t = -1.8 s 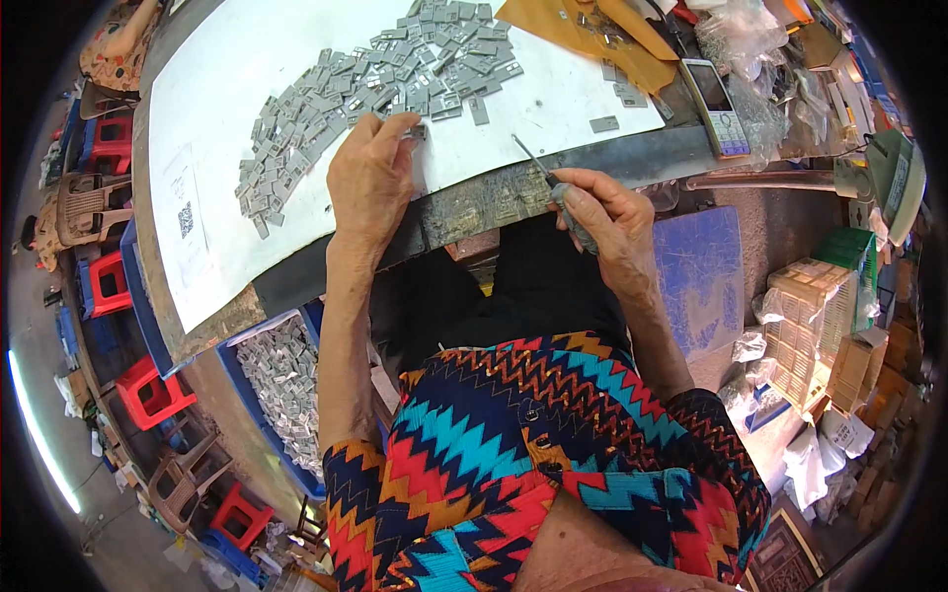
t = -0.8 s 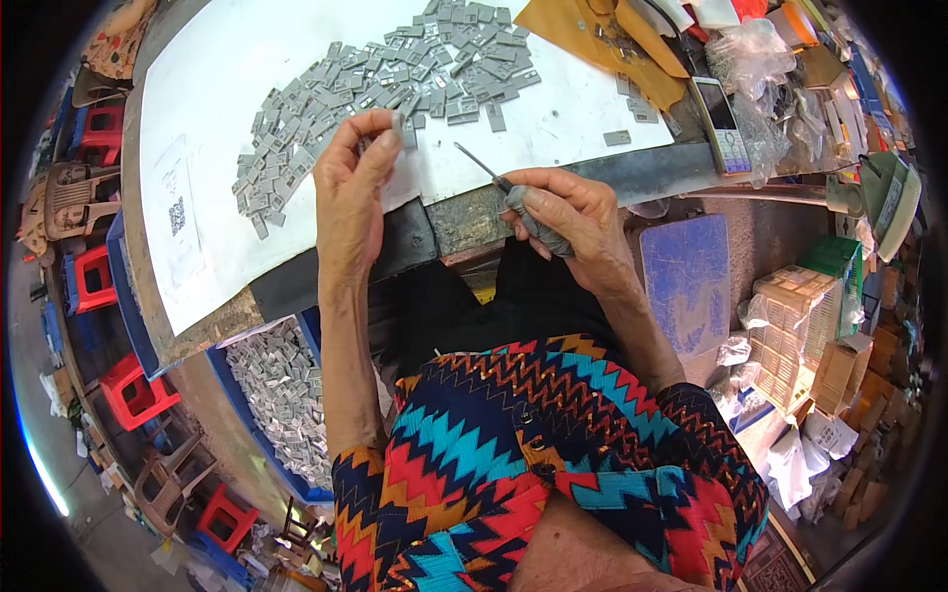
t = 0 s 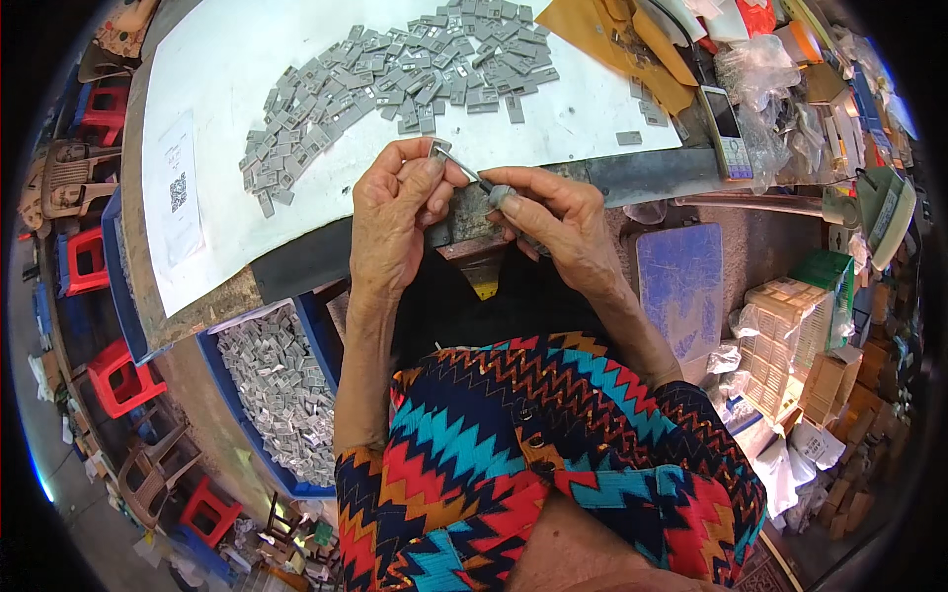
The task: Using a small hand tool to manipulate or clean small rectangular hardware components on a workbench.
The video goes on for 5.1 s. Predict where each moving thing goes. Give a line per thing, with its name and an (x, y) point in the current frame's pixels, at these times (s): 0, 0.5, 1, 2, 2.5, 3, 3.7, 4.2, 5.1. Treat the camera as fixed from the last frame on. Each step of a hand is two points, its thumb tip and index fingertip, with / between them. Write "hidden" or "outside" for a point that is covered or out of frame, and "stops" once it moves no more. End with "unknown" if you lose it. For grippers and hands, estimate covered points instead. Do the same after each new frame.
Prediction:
small hand tool with gray wrapped handle: (493, 189) (490, 199) (475, 202) (496, 209) (498, 226) (495, 237) (493, 240) (493, 243) (508, 213)
small gray rectangular plate: (438, 152) (433, 159) (430, 160) (373, 147) hidden hidden hidden hidden hidden
small gray rectangular plate: hidden hidden hidden hidden hidden hidden hidden (402, 101) (451, 167)
left hand: (435, 156)/(442, 149) (437, 164)/(438, 158) (428, 173)/(426, 163) (373, 113)/(384, 122) (356, 117)/(379, 113) (393, 126)/(407, 104) (386, 118)/(420, 104) (402, 111)/(406, 99) (439, 165)/(455, 138)
right hand: (508, 205)/(488, 180) (503, 215)/(485, 191) (489, 231)/(479, 192) (505, 217)/(481, 192) (506, 236)/(485, 209) (504, 247)/(482, 222) (501, 253)/(481, 233) (503, 254)/(481, 232) (520, 232)/(504, 197)

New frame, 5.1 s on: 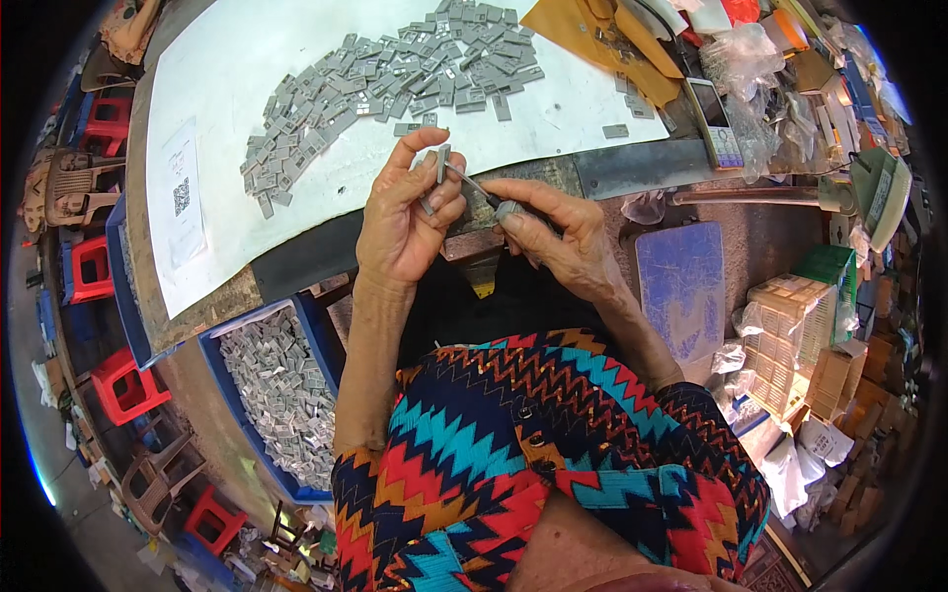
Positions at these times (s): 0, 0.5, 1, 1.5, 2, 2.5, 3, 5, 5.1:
small hand tool with gray wrapped handle: (498, 206) (500, 204) (498, 207) (495, 210) (485, 212) (478, 210) (451, 232) (483, 185) (481, 186)
small gray rectangular plate: (441, 163) (452, 167) (447, 168) (438, 168) (442, 167) (438, 170) (398, 192) hidden hidden
left hand: (429, 161)/(444, 135) (447, 167)/(457, 154) (441, 170)/(448, 163) (441, 176)/(447, 165) (441, 182)/(438, 166) (436, 181)/(434, 170) (398, 200)/(395, 189) (416, 144)/(417, 136) (417, 146)/(420, 137)
right hand: (509, 224)/(493, 191) (510, 222)/(494, 195) (507, 217)/(488, 193) (503, 222)/(487, 199) (496, 233)/(484, 196) (482, 238)/(475, 206) (460, 250)/(447, 217) (493, 210)/(473, 170) (492, 212)/(472, 172)

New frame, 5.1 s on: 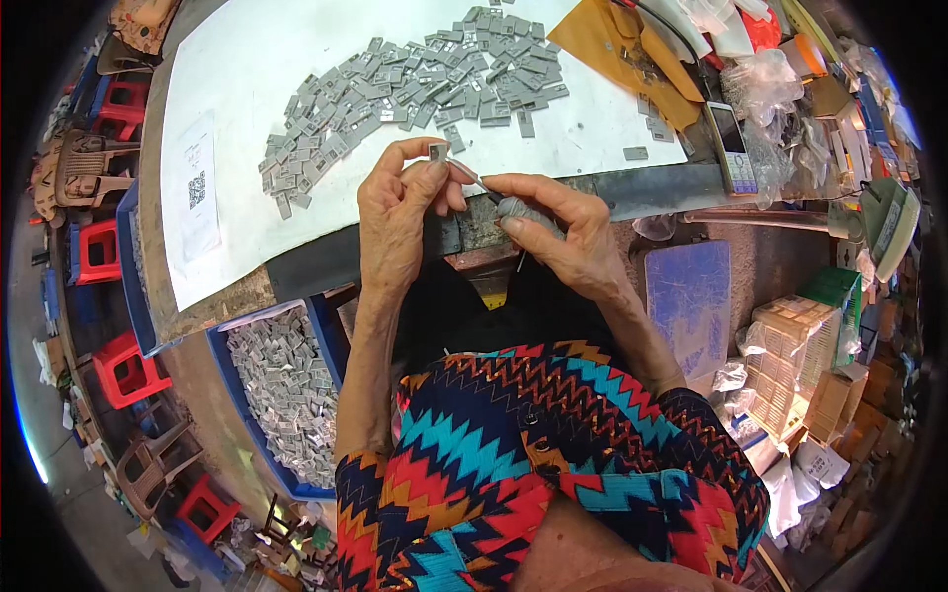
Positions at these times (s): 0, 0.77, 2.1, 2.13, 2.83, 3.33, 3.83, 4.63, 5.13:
small hand tool with gray wrapped handle: (504, 203) (502, 213) (504, 213) (507, 214) (528, 242) (528, 230) (535, 209) (518, 223) (507, 220)
small gray rectangular plate: (438, 154) (447, 173) (430, 151) (422, 148) hidden hidden hidden hidden hidden
small gray rectangular plate: (453, 139) (453, 139) (453, 139) (453, 139) (445, 131) (435, 142) (458, 164) (461, 178) (458, 177)
left hand: (442, 158)/(444, 149) (451, 179)/(456, 169) (431, 163)/(433, 149) (427, 159)/(429, 146) (454, 133)/(423, 143) (429, 133)/(429, 138) (445, 166)/(461, 153) (463, 184)/(466, 172) (457, 186)/(453, 172)
right hand: (513, 229)/(495, 188) (515, 237)/(493, 198) (508, 238)/(492, 195) (512, 238)/(495, 194) (535, 260)/(518, 225) (534, 252)/(519, 217) (543, 234)/(528, 188) (525, 242)/(506, 202) (512, 253)/(501, 215)

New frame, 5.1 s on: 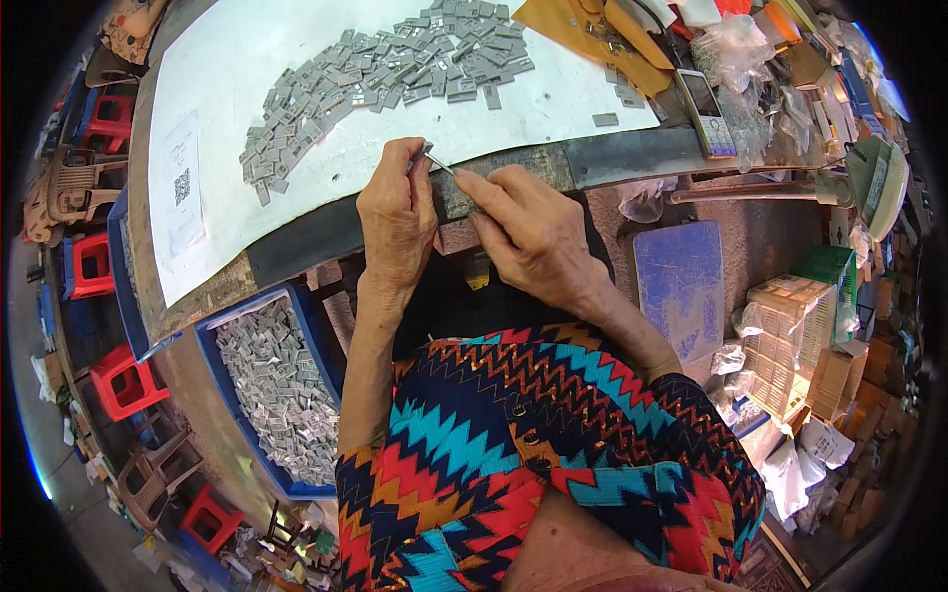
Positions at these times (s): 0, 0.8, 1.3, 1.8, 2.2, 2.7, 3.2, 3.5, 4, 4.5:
small hand tool with gray wrapped handle: (472, 186) (466, 198) (495, 193) (523, 208) (520, 226) (519, 232) (530, 196) (504, 192) (477, 201) (472, 205)
small gray rectangular plate: (424, 149) (419, 149) (410, 121) (436, 95) hidden hidden hidden hidden hidden hidden
small gray rectangular plate: hidden hidden hidden hidden hidden (458, 92) (431, 113) (422, 143) (416, 161) (417, 169)
left hand: (424, 159)/(419, 145) (415, 159)/(413, 152) (405, 88)/(415, 95) (438, 67)/(451, 67) (420, 66)/(434, 61) (464, 95)/(457, 83) (422, 100)/(426, 114) (394, 132)/(428, 146) (427, 170)/(434, 156) (423, 180)/(428, 170)
right hand: (481, 220)/(465, 181) (464, 211)/(450, 187) (500, 197)/(475, 180) (526, 218)/(505, 193) (526, 237)/(503, 212) (522, 241)/(499, 220) (534, 211)/(507, 182) (507, 208)/(484, 173) (482, 222)/(462, 186) (477, 228)/(457, 188)

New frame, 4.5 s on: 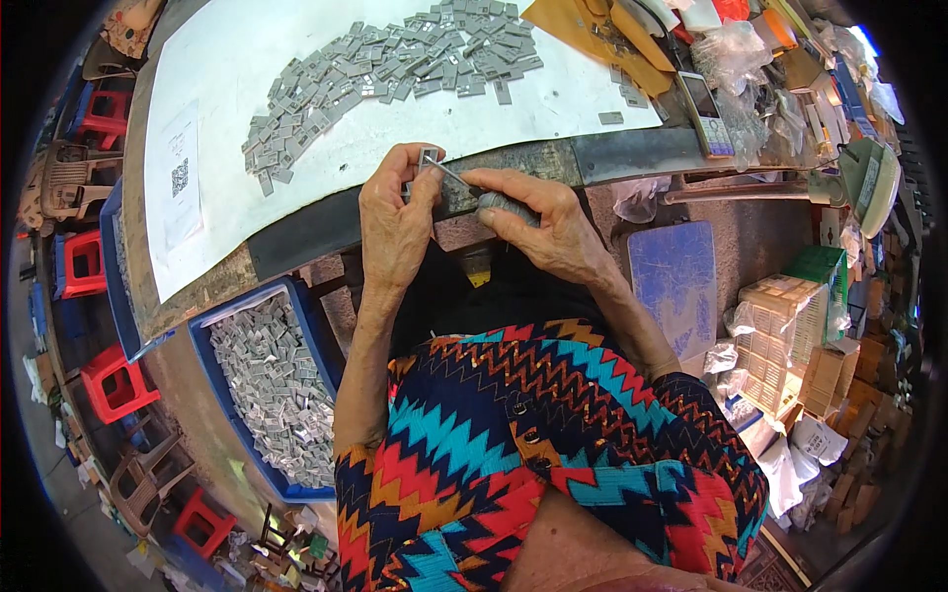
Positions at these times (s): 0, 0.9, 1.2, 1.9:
small hand tool with gray wrapped handle: (484, 197) (482, 202) (471, 199) (436, 233)
small gray rectangular plate: (428, 160) (424, 158) (429, 160) (375, 200)
left hand: (435, 171)/(439, 162) (426, 173)/(422, 153) (428, 178)/(426, 155) (376, 220)/(373, 196)
right hand: (489, 220)/(469, 179) (484, 218)/(460, 187) (485, 227)/(466, 188) (445, 244)/(425, 212)

